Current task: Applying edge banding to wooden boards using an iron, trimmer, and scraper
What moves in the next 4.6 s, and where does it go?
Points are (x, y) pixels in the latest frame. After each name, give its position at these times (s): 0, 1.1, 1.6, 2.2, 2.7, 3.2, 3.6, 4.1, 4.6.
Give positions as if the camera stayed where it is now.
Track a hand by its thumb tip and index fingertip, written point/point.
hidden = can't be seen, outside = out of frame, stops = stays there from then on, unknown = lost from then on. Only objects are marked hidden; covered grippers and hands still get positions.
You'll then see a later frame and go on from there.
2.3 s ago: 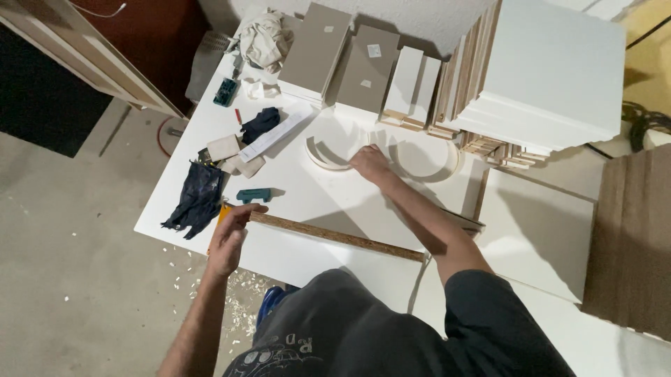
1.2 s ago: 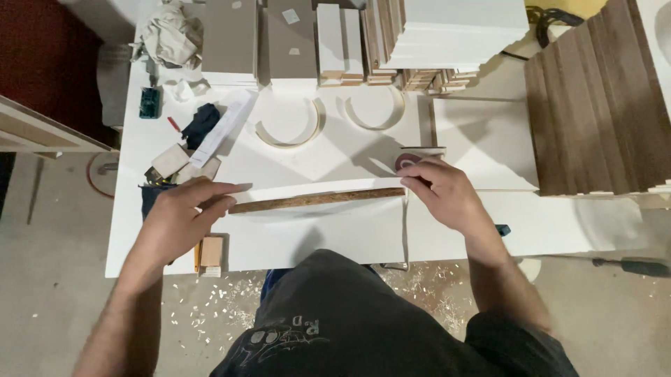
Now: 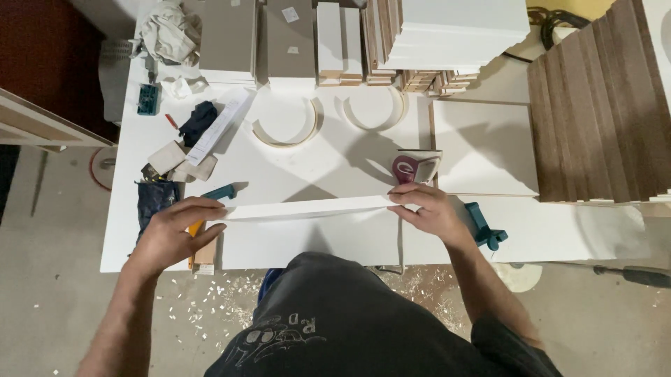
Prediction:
white laminated board: (312, 214) (308, 193) (306, 191) (305, 197) (308, 203) (326, 198) (339, 200) (306, 205) (349, 189)
white edge banding strip: (309, 206) (307, 180) (308, 185) (307, 180) (273, 189) (233, 199) (239, 200) (243, 198) (247, 197)
folded printed paper sheet: (219, 126) (215, 121) (234, 121) (311, 161) (327, 182) (339, 178) (351, 178) (324, 183) (359, 171)
left hand: (221, 225)/(226, 214) (198, 155)/(208, 156) (205, 137)/(206, 137) (248, 171)/(249, 175) (283, 233)/(276, 207) (319, 184)/(322, 182) (333, 185)/(334, 185) (280, 200)/(282, 198) (333, 179)/(333, 185)
right hand: (390, 206)/(388, 198) (392, 172)/(391, 165) (390, 173)/(389, 167) (392, 173)/(391, 167) (393, 175)/(391, 169) (394, 172)/(394, 160) (389, 176)/(389, 165) (388, 175)/(387, 170) (448, 165)/(445, 158)

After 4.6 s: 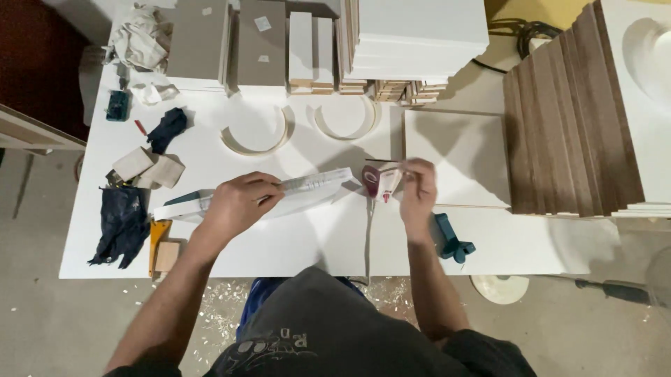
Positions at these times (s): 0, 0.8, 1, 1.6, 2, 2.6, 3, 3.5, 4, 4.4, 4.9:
white laminated board: (285, 203) (280, 213) (273, 216) (256, 215) (220, 237) (250, 217) (252, 212) (261, 215) (244, 225) (246, 224) (254, 225)
white edge banding strip: (183, 208) (183, 204) (181, 203) (180, 203) (190, 207) (183, 204) (182, 204) (193, 198) (175, 205) hidden hidden
folded printed paper sheet: (291, 185) (280, 195) (273, 197) (250, 199) (218, 214) (218, 214) (218, 214) (218, 214) (162, 231) (146, 232) (156, 227)
purple and white clothes iron: (380, 180) (405, 169) (381, 167) (329, 175) (258, 191) (345, 173) (338, 173) (288, 185) (241, 197) (203, 203) (158, 217)
left hand: (279, 191)/(278, 197) (284, 186)/(282, 192) (283, 186)/(283, 190) (267, 194)/(264, 192) (173, 206)/(159, 190) (204, 200)/(158, 189) (207, 198)/(164, 185) (226, 216)/(212, 214) (194, 213)/(194, 217) (192, 217)/(189, 219) (190, 215)/(181, 218)
right hand: (402, 178)/(397, 171) (394, 180)/(424, 174) (365, 162)/(402, 155) (306, 180)/(344, 161) (226, 199)/(269, 174) (319, 170)/(356, 151) (314, 171)/(353, 160) (260, 182)/(303, 169) (207, 195)/(255, 178) (160, 206)/(212, 183) (111, 218)/(165, 192)

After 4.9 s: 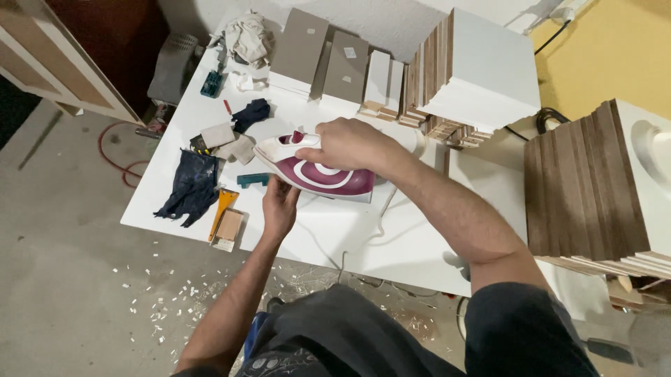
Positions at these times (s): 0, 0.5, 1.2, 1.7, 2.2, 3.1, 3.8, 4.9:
folded printed paper sheet: (309, 174) (312, 174) (291, 178) (305, 172) (301, 175) (294, 181) (335, 173) (361, 179)
purple and white clothes iron: (317, 165) (373, 166) (334, 166) (365, 166) (326, 164) (340, 165) (428, 165) (452, 169)
left hand: (299, 182)/(289, 183) (298, 182)/(289, 183) (294, 182)/(287, 182) (297, 181)/(288, 181) (295, 181)/(287, 179) (296, 180)/(294, 185) (316, 181)/(314, 185) (349, 184)/(346, 186)
right hand: (300, 153)/(326, 148) (361, 157)/(385, 153) (319, 154)/(344, 148) (352, 156)/(374, 152) (308, 153)/(333, 147) (325, 154)/(348, 149) (418, 156)/(435, 154) (444, 158)/(458, 154)

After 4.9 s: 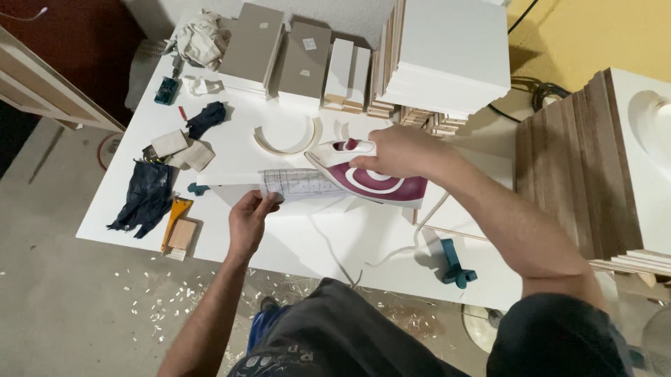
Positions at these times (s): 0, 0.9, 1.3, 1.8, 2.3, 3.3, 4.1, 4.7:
white edge banding strip: (236, 178) (236, 178) (236, 178) (236, 178) (236, 178) (236, 178) (236, 178) (287, 180)
folded printed paper sheet: (302, 183) (283, 182) (252, 181) (241, 191) (285, 183) (275, 160) stops
purple and white clothes iron: (369, 173) (331, 170) (293, 170) (244, 175) (439, 186) (402, 205) (394, 209) (394, 209)
small wooden block: (181, 234) (181, 234) (181, 234) (181, 234) (181, 234) (188, 231) (249, 247) (378, 175)
left hand: (273, 192)/(275, 194) (263, 191)/(265, 192) (226, 193)/(223, 196) (223, 195)/(219, 197) (206, 193)/(205, 196) (196, 238)/(187, 234) (263, 252)/(252, 240) (244, 197)/(221, 167)
right hand: (353, 162)/(380, 155) (305, 165)/(337, 159) (257, 166)/(294, 157) (198, 171)/(242, 159) (426, 212)/(458, 229) (391, 216)/(406, 219) (310, 280)/(315, 259) (385, 189)/(380, 163)

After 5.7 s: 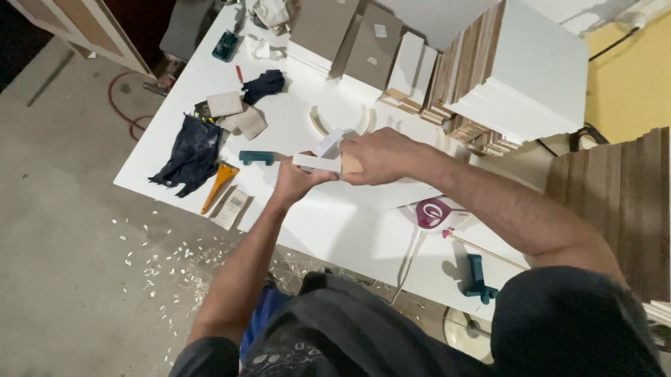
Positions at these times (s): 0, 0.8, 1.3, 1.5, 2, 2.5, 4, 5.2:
white laminated board: (372, 192) (369, 180) (349, 183) (348, 183) (358, 178) (366, 196) (355, 181) (344, 182)
white edge banding strip: (323, 163) (362, 170) (358, 170) (357, 171) (353, 170) hidden (351, 170) (353, 169)
small wooden block: (352, 163) (398, 176) (459, 187) (448, 185) (386, 178) (305, 165) (383, 175) (450, 238)
left hand: (336, 177)/(320, 170) (339, 176)/(322, 170) (323, 174)/(307, 164) (321, 176)/(306, 166) (330, 176)/(314, 165) (329, 173)/(318, 165) (327, 175)/(310, 166) (325, 174)/(306, 164)
right hand: (342, 180)/(349, 159) (391, 191)/(403, 165) (464, 202)/(466, 173) (455, 203)/(453, 172) (386, 190)/(386, 164) (303, 176)/(306, 148) (380, 189)/(382, 163) (450, 247)/(452, 233)

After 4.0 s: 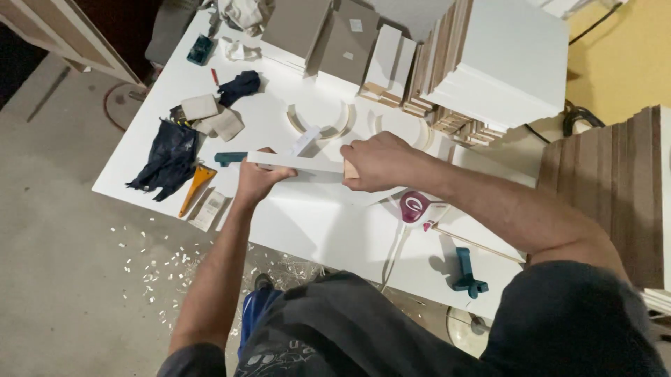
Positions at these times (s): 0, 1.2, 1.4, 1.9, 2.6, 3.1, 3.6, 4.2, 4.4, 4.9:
white laminated board: (333, 178) (328, 179) (322, 175) (312, 175) (334, 181) (361, 181) (352, 180) (353, 182) (355, 181) (349, 182)
white edge banding strip: (325, 167) (330, 165) (323, 159) (311, 162) (336, 164) (358, 168) (354, 167) (354, 174) (354, 171) (347, 172)
small wooden block: (350, 170) (426, 231) (428, 243) (431, 263) stops
teal end trimmer with round knob: (468, 275) (468, 275) (468, 275) (472, 275) (463, 237) (273, 185) (265, 163) (264, 161) (263, 159) (249, 171)
left hand: (299, 173)/(282, 165) (297, 172)/(278, 162) (292, 166)/(274, 158) (275, 168)/(260, 160) (293, 175)/(283, 159) (276, 171)/(272, 160) (272, 172)/(265, 165) (243, 160)/(255, 159) (254, 139)/(255, 153) (251, 173)/(239, 161)
right hand: (347, 184)/(350, 158) (425, 240)/(430, 226) (421, 265)/(426, 258) (474, 257)/(459, 256) (427, 249)/(435, 242) (287, 204)/(288, 182) (281, 183)/(281, 161) (289, 182)/(297, 162) (288, 181)/(297, 162) (263, 204)/(282, 149)

